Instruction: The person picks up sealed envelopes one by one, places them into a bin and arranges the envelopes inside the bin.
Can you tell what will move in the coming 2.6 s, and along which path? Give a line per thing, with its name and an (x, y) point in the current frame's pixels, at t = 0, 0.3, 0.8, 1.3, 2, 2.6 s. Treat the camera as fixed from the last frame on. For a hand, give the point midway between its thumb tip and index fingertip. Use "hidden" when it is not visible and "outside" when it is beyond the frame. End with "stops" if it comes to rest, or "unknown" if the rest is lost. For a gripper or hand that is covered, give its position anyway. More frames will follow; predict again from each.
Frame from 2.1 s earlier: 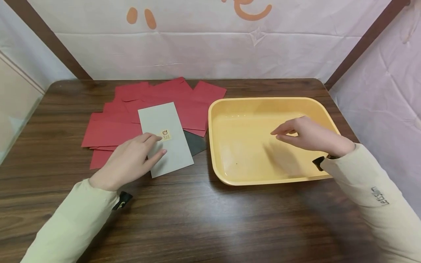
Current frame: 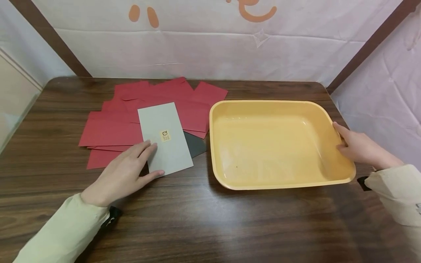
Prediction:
grey envelope with gold sticker: (165, 139) (165, 139) (165, 138) (171, 143) (171, 146) (174, 147)
left hand: (151, 159) (150, 149) (158, 150) (159, 157) (156, 161) (158, 169)

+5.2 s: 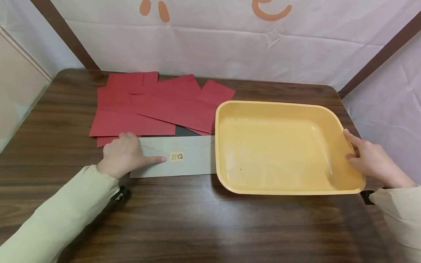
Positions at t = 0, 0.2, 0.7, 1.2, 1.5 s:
left hand: (141, 157) (139, 158) (140, 156) (138, 145) (131, 140)

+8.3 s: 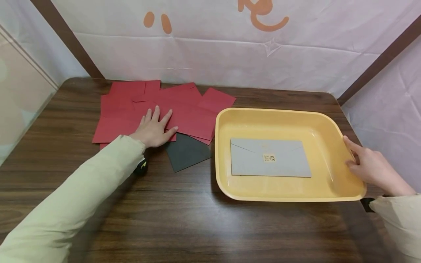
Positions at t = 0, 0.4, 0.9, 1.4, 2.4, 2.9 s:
red envelope: (180, 120) (176, 128) (175, 142) stops
left hand: (165, 119) (162, 130) (159, 148) (156, 149) (145, 142) (145, 141)

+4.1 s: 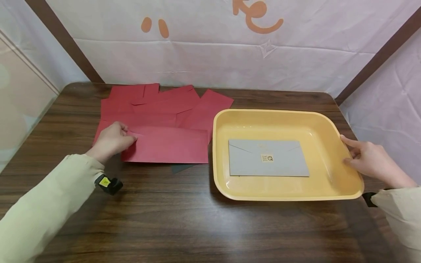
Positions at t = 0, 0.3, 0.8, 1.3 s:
red envelope: (166, 144) (164, 143) (158, 134) (156, 126)
left hand: (124, 134) (120, 127) (107, 118) (102, 114)

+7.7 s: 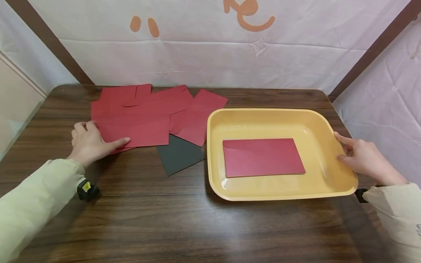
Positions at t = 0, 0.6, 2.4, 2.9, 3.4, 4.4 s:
red envelope: (128, 131) (126, 134) hidden (149, 135) (173, 133) hidden

